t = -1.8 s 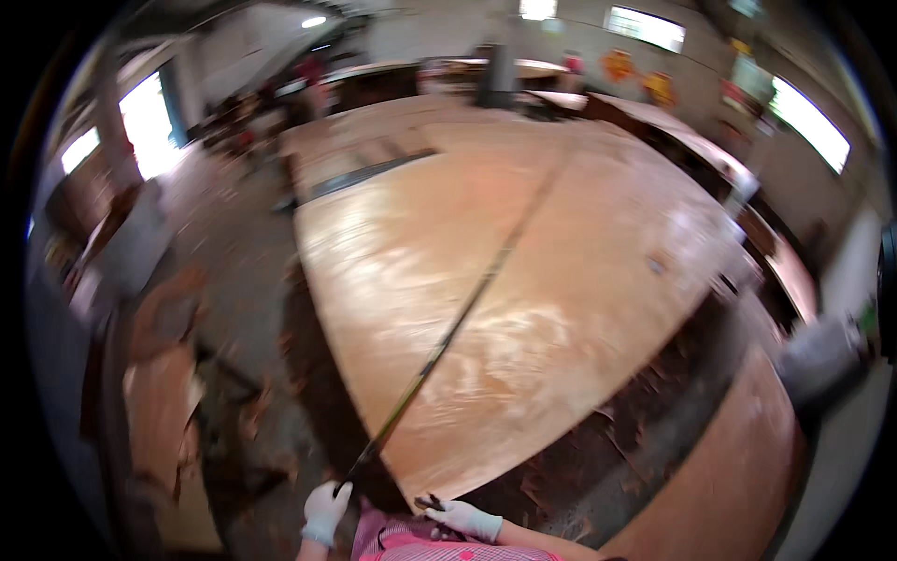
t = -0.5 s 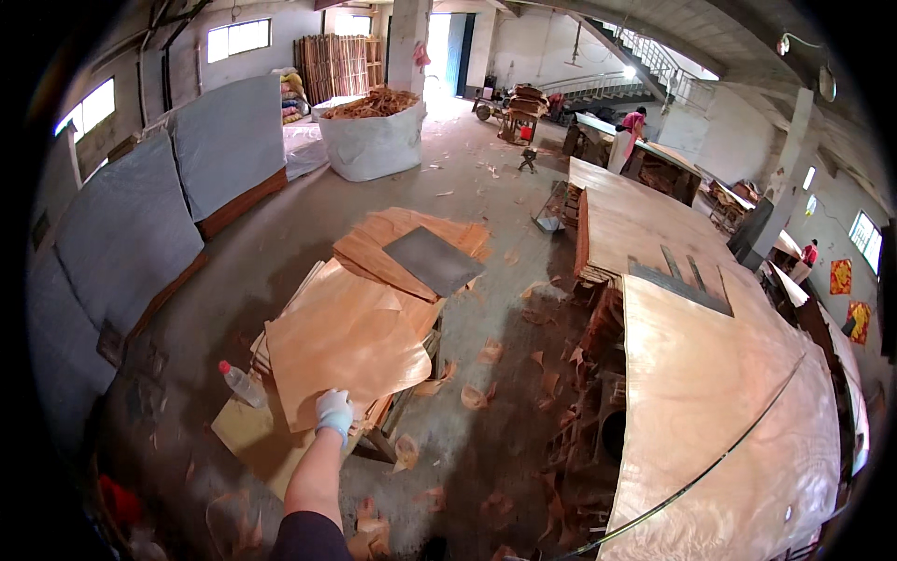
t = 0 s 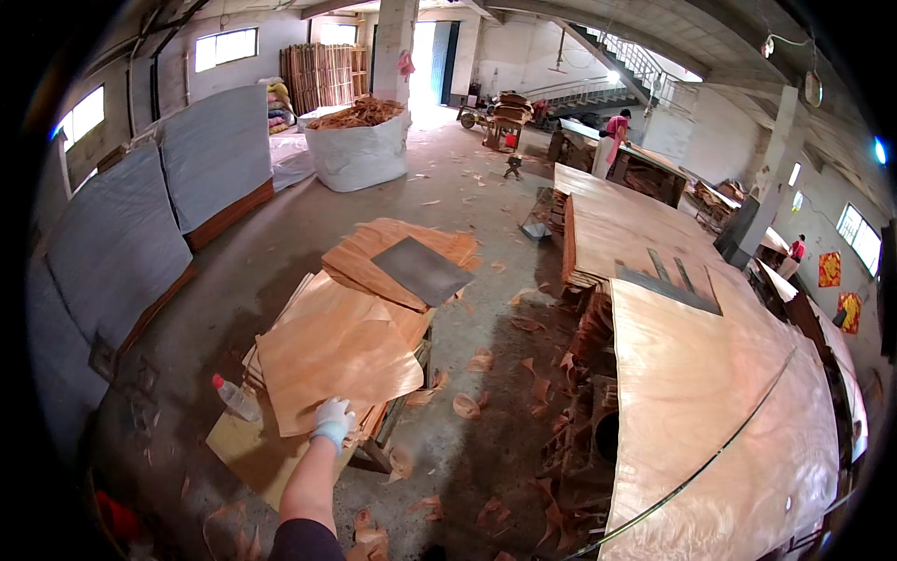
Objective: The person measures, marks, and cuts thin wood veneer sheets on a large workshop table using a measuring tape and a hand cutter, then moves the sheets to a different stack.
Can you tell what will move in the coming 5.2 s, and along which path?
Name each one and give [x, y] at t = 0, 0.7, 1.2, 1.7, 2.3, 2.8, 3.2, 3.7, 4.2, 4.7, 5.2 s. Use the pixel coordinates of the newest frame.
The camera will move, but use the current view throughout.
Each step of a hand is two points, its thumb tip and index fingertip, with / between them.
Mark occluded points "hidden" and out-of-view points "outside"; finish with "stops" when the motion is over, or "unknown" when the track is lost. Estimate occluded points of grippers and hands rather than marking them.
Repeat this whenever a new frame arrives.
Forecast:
long thin black rod: [715, 457] [708, 465] [707, 459] [720, 461] [756, 424] stops
small notched veneer piece: [336, 351] [336, 345] [331, 346] [389, 259] [706, 367] [794, 425] [808, 454] [804, 487] [808, 479] [806, 477] [816, 478]
small black hand cutter: hidden hidden outside outside outside outside outside hidden [780, 544] [789, 498] [793, 494]
left hand: [354, 413]/[348, 402] [345, 396]/[342, 396] [325, 373]/[323, 374] [368, 243]/[365, 239] [728, 348]/[727, 340] [794, 428]/[797, 425] [792, 460]/[794, 458] [765, 507]/[764, 508] [761, 508]/[760, 508] [768, 511]/[769, 509] [776, 514]/[775, 509]

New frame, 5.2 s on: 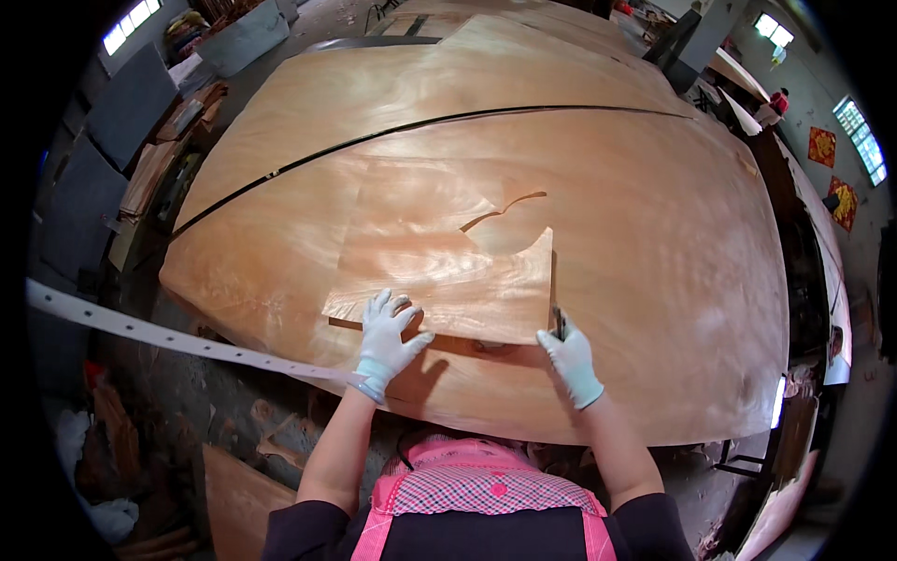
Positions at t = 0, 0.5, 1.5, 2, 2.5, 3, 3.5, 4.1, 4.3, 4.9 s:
small notched veneer piece: [437, 255] [436, 278] [433, 280] [425, 275] [424, 280] [430, 276] [428, 275] [421, 280] [371, 268] [313, 292]
small black hand cutter: [559, 324] [552, 355] [535, 349] [461, 330] [499, 305] [548, 365] [516, 350] [511, 350] [517, 352] [487, 330]
left hand: [428, 328]/[420, 311] [457, 347]/[443, 324] [470, 339]/[431, 312] [470, 340]/[417, 310] [473, 345]/[474, 313] [467, 348]/[481, 314] [467, 338]/[466, 305] [397, 304]/[397, 326] [344, 310]/[352, 335] [262, 355]/[257, 361]
right hand: [540, 334]/[555, 311] [539, 362]/[555, 329] [564, 351]/[533, 346] [480, 318]/[453, 327] [532, 311]/[496, 297] [555, 388]/[557, 355] [510, 349]/[493, 328] [504, 351]/[488, 335] [508, 350]/[494, 334] [494, 335]/[475, 313]

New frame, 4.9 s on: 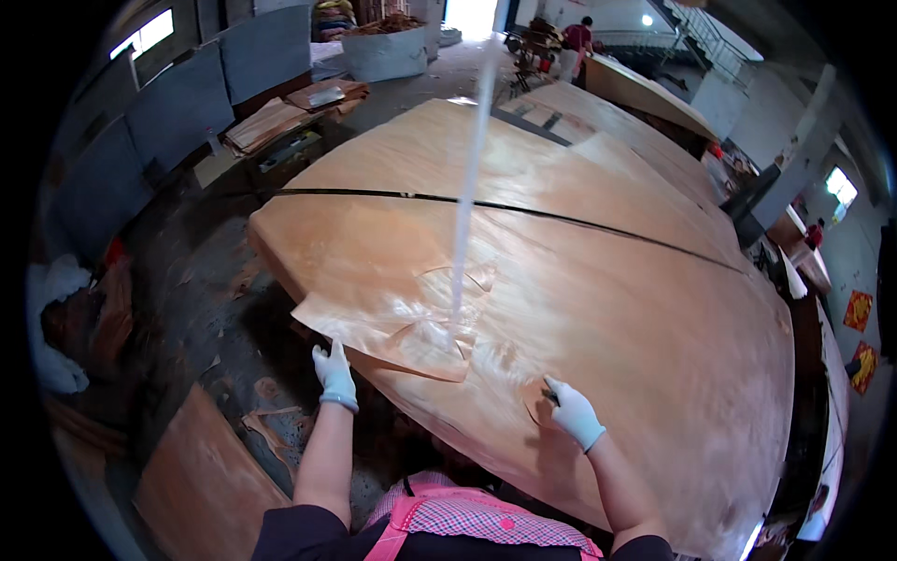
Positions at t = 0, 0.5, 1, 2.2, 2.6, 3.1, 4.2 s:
small black hand cutter: [551, 397] [479, 280] [489, 443] [556, 410] [556, 412] [552, 416] [598, 456]
long white perforated tape: [469, 182] [480, 145] [467, 209] [410, 286] stops
short white tape strip: hidden hidden hidden [507, 404] [521, 394] [515, 401] [565, 432]
left hand: [334, 338]/[322, 341] [356, 383]/[350, 374] [469, 353]/[463, 331] [499, 413]/[499, 420] [516, 401]/[517, 408] [504, 427]/[496, 435] [559, 444]/[557, 455]
right hand: [556, 402]/[546, 380] [442, 287]/[446, 288] [469, 433]/[470, 424] [544, 410]/[537, 396] [538, 418]/[533, 394] [532, 424]/[515, 403] [580, 459]/[570, 429]

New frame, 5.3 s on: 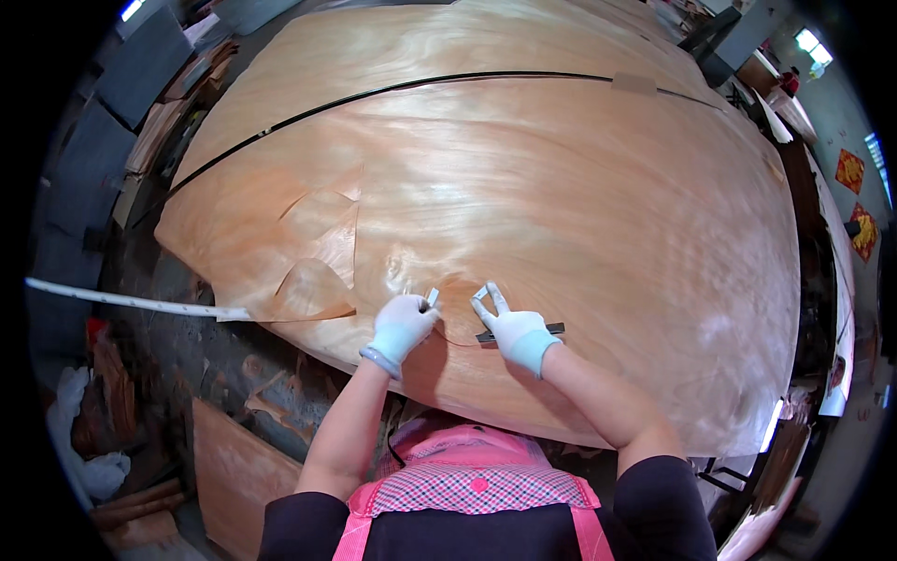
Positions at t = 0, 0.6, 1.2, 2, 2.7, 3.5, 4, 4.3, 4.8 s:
long thin black rod: [364, 94] [364, 94] [364, 94] [364, 94] [363, 139] [352, 110] [377, 103] [383, 66] [400, 47]
small notched veneer piece: [287, 250] [287, 250] [293, 254] [136, 312] [117, 277] [156, 161] [166, 151] stops
large veneer sheet: [476, 196] [476, 196] [476, 196] [476, 196] [476, 196] [476, 196] [476, 196] [476, 196] [255, 2]
small black hand cutter: [520, 332] [496, 364] [287, 306] [189, 221] [175, 213] [194, 139] [226, 115] [246, 75] hidden
short white tape strip: [432, 297] [454, 335] hidden hidden hidden hidden hidden hidden hidden
left hand: [434, 305]/[422, 313] [381, 374]/[380, 396] [273, 390]/[285, 394] [126, 337]/[131, 337] [92, 272]/[95, 272] [133, 147]/[136, 149] [175, 120]/[175, 123] [205, 115]/[216, 111] [224, 117]/[230, 115]
right hand: [500, 334]/[475, 304] [483, 367]/[465, 330] [273, 315]/[257, 294] [184, 219]/[187, 220] [171, 210]/[175, 203] [190, 142]/[198, 132] [220, 117]/[231, 110] [241, 78]/[247, 76] [304, 40]/[317, 28]

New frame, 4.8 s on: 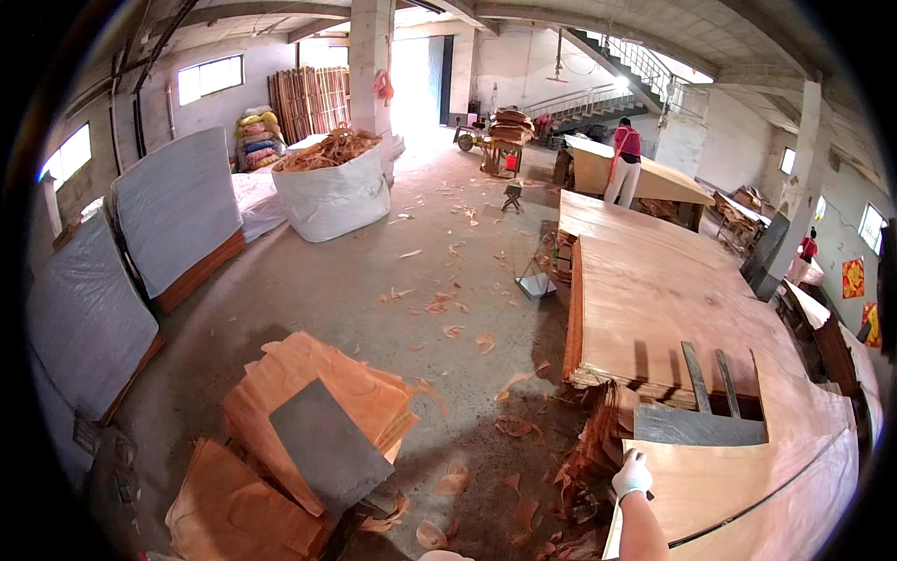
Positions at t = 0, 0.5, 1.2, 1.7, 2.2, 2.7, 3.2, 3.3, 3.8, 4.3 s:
long thin black rod: [750, 508] [737, 510] [738, 528] [746, 528] [748, 524] [750, 524] [732, 530] [735, 537] [721, 535] [716, 550]
large veneer sheet: [743, 512] [753, 522] outside outside outside outside outside outside outside [731, 547]
small black hand cutter: hidden hidden hidden hidden hidden hidden hidden outside [614, 485] [689, 474]
right hand: [620, 473]/[636, 451] [684, 499]/[673, 503] outside outside outside outside outside outside [603, 487]/[627, 472] [676, 472]/[688, 464]

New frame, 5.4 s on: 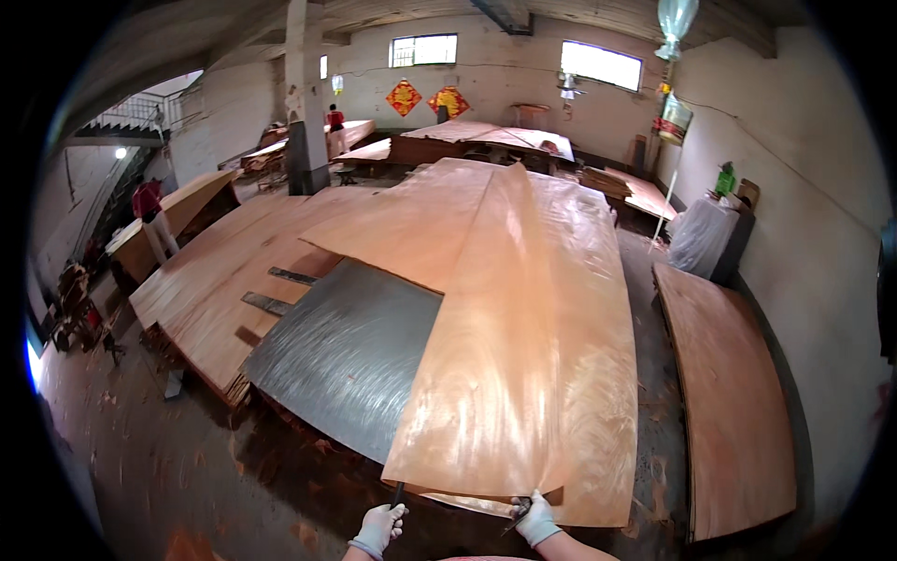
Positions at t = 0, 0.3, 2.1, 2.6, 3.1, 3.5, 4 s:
long thin black rod: [398, 494] [393, 494] [779, 528] [811, 511] hidden [830, 494] hidden
large veneer sheet: [526, 302] [528, 308] [773, 386] [796, 382] [817, 403] [817, 400] [798, 404]
left hand: [403, 507]/[407, 514] [397, 511]/[399, 515] [583, 524]/[600, 528] [653, 502]/[648, 496] [686, 526]/[690, 526] [705, 524]/[701, 521] [705, 527]/[702, 525]
right hand: [537, 490]/[523, 493] [501, 497]/[488, 501] [786, 486]/[788, 491] [813, 487]/[813, 483] [829, 483]/[829, 490] [830, 478]/[829, 487] [819, 479]/[819, 485]

